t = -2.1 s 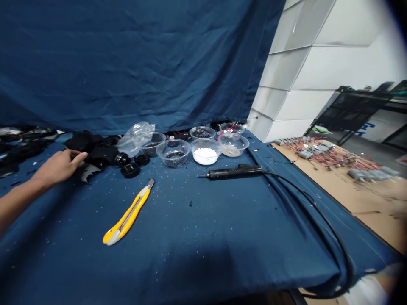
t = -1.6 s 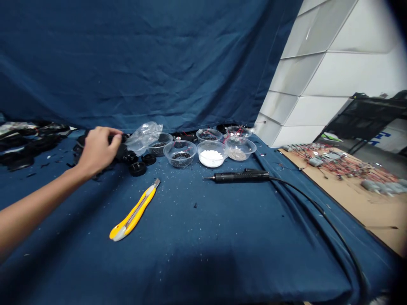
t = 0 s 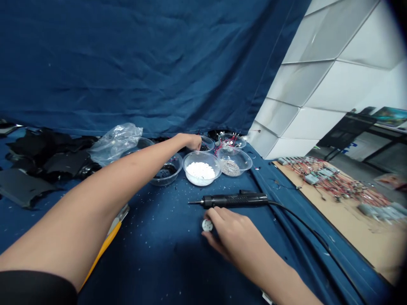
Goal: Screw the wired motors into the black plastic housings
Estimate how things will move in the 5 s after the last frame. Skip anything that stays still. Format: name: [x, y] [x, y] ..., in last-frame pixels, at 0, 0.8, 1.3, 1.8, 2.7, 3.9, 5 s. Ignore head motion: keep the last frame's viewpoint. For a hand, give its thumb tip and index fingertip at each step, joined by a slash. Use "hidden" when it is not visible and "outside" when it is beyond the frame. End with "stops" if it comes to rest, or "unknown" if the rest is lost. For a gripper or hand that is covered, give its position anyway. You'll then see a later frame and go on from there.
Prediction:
yellow utility knife: [109, 236] [109, 236] [109, 236] [109, 236] [93, 254] hidden [122, 289]
tiny white plastic piece: hidden hidden hidden hidden [171, 217] [168, 235] [165, 238]
left hand: [197, 153]/[199, 153] [192, 175]/[195, 174] [196, 174]/[197, 172] [204, 168]/[202, 171] [104, 263]/[99, 236] unknown
right hand: [209, 230]/[207, 223] [215, 234]/[209, 226] [216, 234]/[209, 225] [216, 234]/[209, 223] [176, 216]/[178, 216] [174, 233]/[174, 237] [170, 236]/[171, 241]

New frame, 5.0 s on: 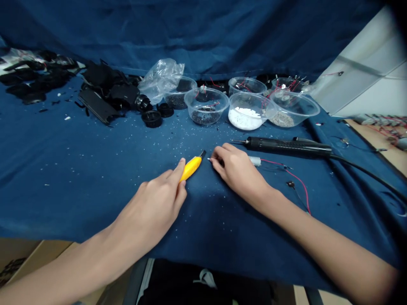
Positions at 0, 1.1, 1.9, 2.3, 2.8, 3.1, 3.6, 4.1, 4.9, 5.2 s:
yellow utility knife: [183, 175] [191, 178] [184, 181] [184, 182] [189, 178] [188, 178] [180, 181] stops
left hand: [183, 181]/[185, 159] [185, 193]/[193, 169] [185, 186]/[189, 168] [186, 184]/[191, 166] [184, 190]/[193, 169] [184, 189]/[189, 168] [180, 185]/[188, 167] stops

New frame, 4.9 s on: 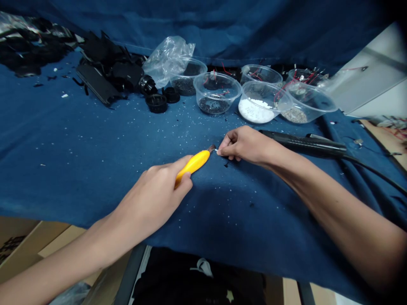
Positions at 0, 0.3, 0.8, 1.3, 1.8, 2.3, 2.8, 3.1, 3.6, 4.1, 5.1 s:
yellow utility knife: [187, 169] [187, 170] [188, 169] [188, 169] [191, 169] [192, 169] [191, 170] [191, 170] [191, 170] [191, 170] [189, 156]
left hand: [186, 173]/[193, 157] [186, 174]/[194, 157] [187, 173]/[195, 155] [188, 174]/[195, 156] [191, 176]/[196, 156] [191, 177]/[196, 158] [190, 177]/[196, 157] [190, 177]/[195, 157] [190, 177]/[195, 157] [191, 177]/[196, 158] [178, 169]/[186, 145]

